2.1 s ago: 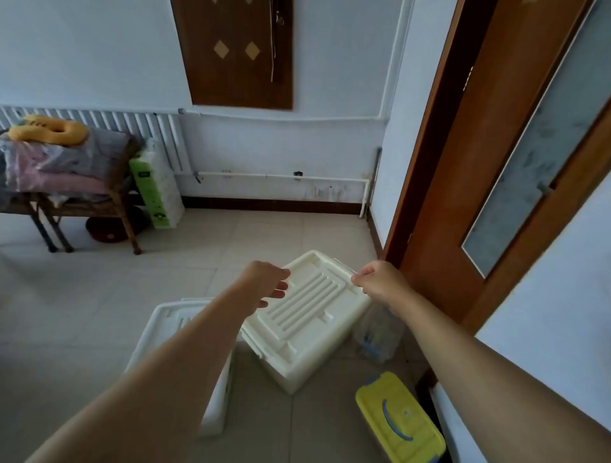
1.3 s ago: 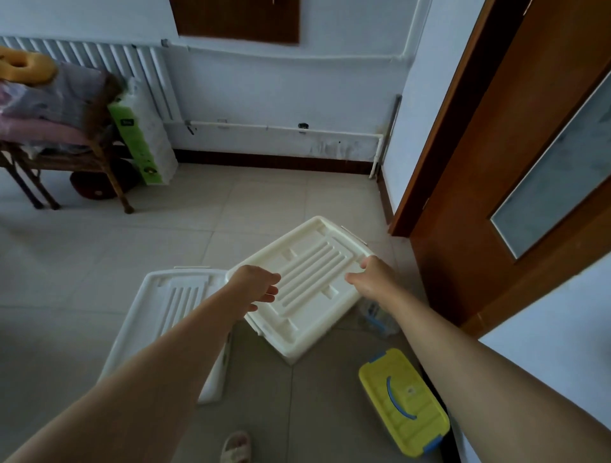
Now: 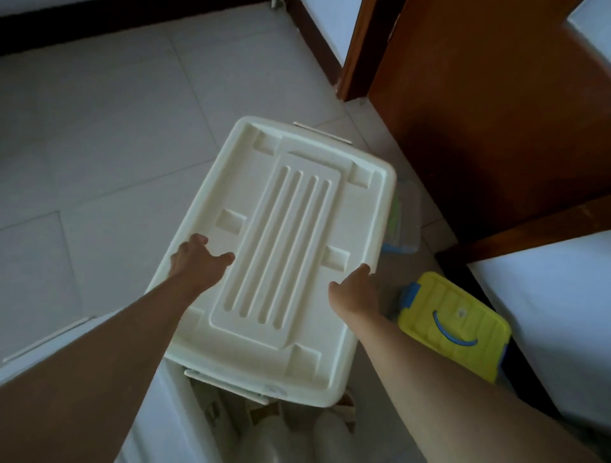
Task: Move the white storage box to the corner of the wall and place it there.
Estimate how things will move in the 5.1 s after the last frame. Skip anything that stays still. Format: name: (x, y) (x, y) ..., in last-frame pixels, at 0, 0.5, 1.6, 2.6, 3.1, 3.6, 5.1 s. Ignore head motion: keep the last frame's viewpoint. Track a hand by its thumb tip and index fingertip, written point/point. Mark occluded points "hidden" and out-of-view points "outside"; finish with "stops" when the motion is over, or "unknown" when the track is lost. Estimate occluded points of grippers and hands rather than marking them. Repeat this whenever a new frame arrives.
cream-white lidded storage box: (279, 248) (279, 248) (278, 254) (288, 216) (267, 157) (211, 73) outside
left hand: (232, 251)/(204, 236) (229, 226)/(198, 203) (230, 214)/(195, 214) (201, 186)/(144, 202) (153, 122)/(102, 149) (102, 25)/(49, 47) outside
right hand: (338, 284)/(359, 273) (336, 262)/(379, 263) (342, 254)/(364, 274) (374, 179)/(403, 194) (353, 88)/(398, 100) outside/(319, 21) outside

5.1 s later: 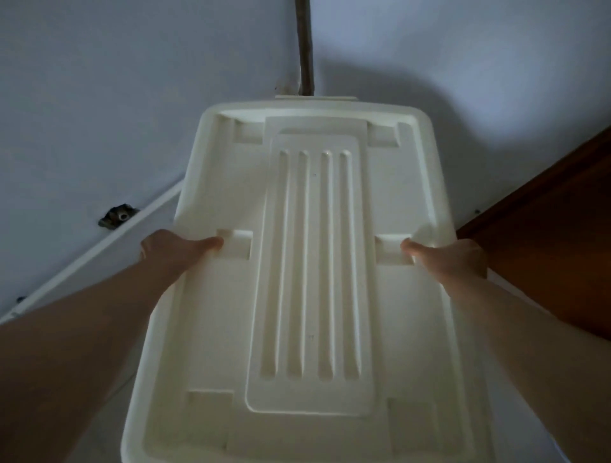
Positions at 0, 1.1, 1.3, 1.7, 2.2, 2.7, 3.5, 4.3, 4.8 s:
cream-white lidded storage box: (313, 272) (282, 243) (282, 241) (282, 238) (284, 239) (284, 236) (286, 236) (283, 231) (283, 231)
left hand: (225, 237)/(177, 246) (236, 183)/(208, 174) (238, 185)/(213, 173) (244, 185)/(218, 171) (249, 186)/(226, 173) (251, 184)/(227, 169) (251, 186)/(227, 165) (239, 202)/(213, 174) (270, 230)/(238, 209)
right hand: (403, 241)/(445, 253) (334, 255)/(358, 289) (328, 253)/(352, 285) (324, 251)/(349, 282) (323, 252)/(342, 281) (322, 247)/(342, 278) (324, 248)/(350, 276) (316, 255)/(354, 268) (348, 263)/(386, 263)

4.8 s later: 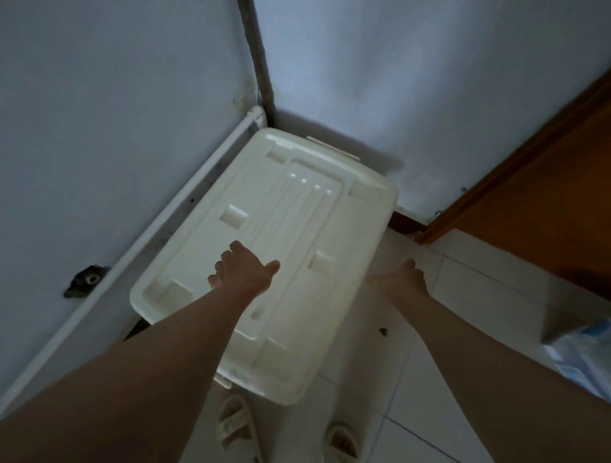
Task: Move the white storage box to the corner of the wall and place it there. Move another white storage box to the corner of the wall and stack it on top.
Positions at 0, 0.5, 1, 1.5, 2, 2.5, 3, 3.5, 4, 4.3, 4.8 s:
left hand: (275, 262)/(232, 246) (259, 255)/(218, 251) (308, 258)/(258, 273) (342, 324)/(290, 348) (386, 417)/(330, 439) outside outside outside outside outside unknown
right hand: (367, 277)/(403, 266) (340, 240)/(364, 220) (372, 222)/(374, 193) (394, 257)/(386, 220) (436, 319)/(425, 267) outside/(453, 407) outside outside outside outside outside

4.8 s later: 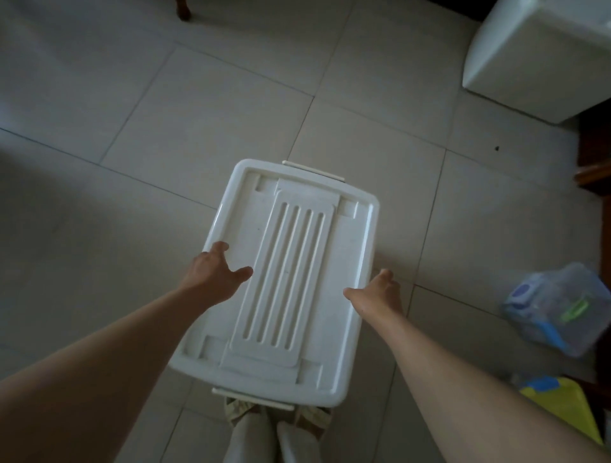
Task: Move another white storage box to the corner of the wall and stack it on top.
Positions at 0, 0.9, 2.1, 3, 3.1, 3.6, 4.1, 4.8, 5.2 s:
white lidded storage box with bear print: (284, 279) (287, 277) (304, 278) outside outside outside outside outside outside
left hand: (250, 266)/(222, 244) (229, 267)/(201, 257) (242, 245)/(204, 240) outside unknown
right hand: (347, 291)/(380, 276) (325, 291)/(369, 300) (365, 281)/(395, 301) unknown

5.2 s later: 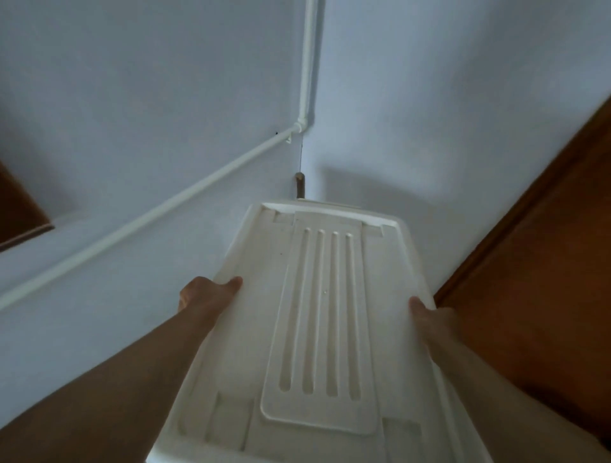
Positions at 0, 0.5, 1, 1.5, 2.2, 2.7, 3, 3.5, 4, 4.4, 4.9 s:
white lidded storage box with bear print: (323, 322) (286, 303) (282, 298) (284, 297) (286, 294) (286, 294) (286, 294) (286, 294) (286, 294) (286, 294) (288, 289)
left hand: (241, 276)/(210, 294) (242, 246)/(220, 253) (246, 246)/(229, 250) (250, 248)/(233, 256) (257, 264)/(237, 247) (281, 279)/(249, 274) (269, 309)/(231, 309) (276, 355)/(234, 365) (308, 377)/(276, 399) (285, 372)/(256, 406) (251, 366)/(241, 402)
right hand: (406, 293)/(423, 320) (357, 305)/(365, 339) (343, 309)/(349, 339) (342, 309)/(354, 333) (331, 294)/(359, 307) (354, 274)/(373, 269) (363, 281)/(378, 273) (372, 285)/(386, 273) (382, 267)/(388, 265) (373, 263)/(379, 251) (351, 245)/(359, 245)

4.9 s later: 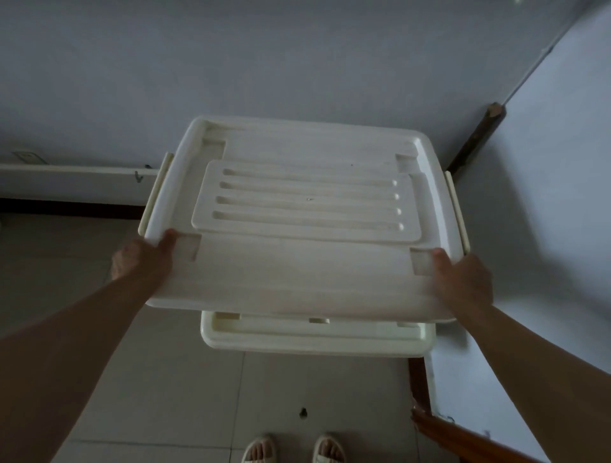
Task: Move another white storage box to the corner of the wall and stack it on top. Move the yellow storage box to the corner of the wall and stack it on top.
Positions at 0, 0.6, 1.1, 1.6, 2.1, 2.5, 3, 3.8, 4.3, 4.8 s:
white lidded storage box with bear print: (307, 215) (331, 215) (333, 220) (331, 220) (332, 222) (333, 220) (332, 221) (320, 219) stops
left hand: (170, 227)/(146, 247) (187, 232)/(169, 252) (195, 241)/(174, 260) (201, 246)/(165, 255) (278, 324)/(247, 290) (275, 315)/(253, 288) (275, 320)/(254, 290) (338, 331)/(292, 272) outside/(335, 435) outside
right hand: (439, 246)/(458, 262) (476, 245)/(499, 264) (471, 257)/(495, 275) (467, 269)/(504, 276) (381, 336)/(402, 303) (389, 321)/(391, 299) (393, 324)/(392, 299) (419, 362)/(451, 278) outside outside

